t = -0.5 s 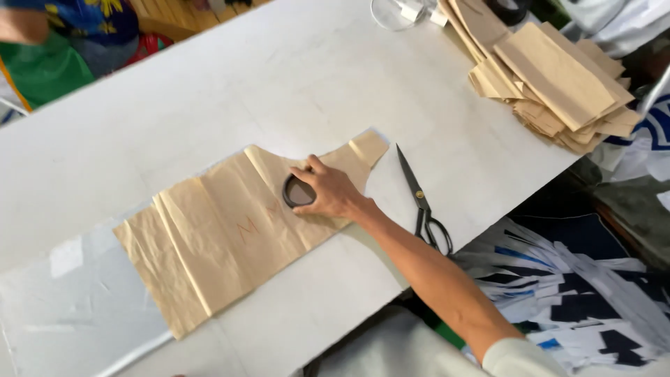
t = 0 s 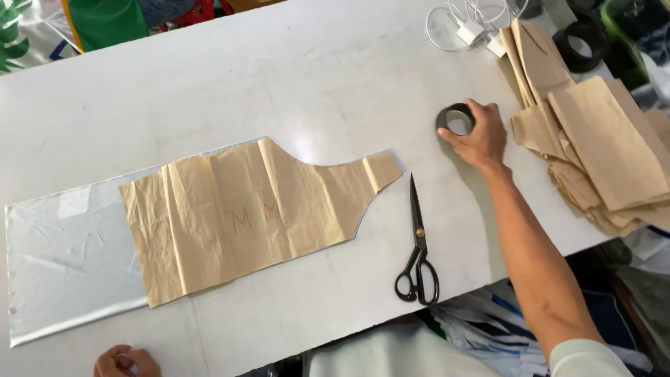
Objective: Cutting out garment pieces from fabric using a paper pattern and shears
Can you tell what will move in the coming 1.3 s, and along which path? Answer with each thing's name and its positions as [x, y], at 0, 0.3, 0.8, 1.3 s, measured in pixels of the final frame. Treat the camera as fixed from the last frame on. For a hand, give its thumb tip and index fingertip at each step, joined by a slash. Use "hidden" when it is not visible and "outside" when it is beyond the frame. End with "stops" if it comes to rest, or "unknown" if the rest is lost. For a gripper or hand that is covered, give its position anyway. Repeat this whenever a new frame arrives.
dark ring-shaped pattern weight: [455, 121] [476, 103] stops
black tailor's shears: [420, 243] [420, 243] [453, 199] [470, 174]
right hand: [440, 131]/[465, 101] [458, 128]/[486, 113] [449, 204]/[455, 182] [379, 171]/[394, 177]

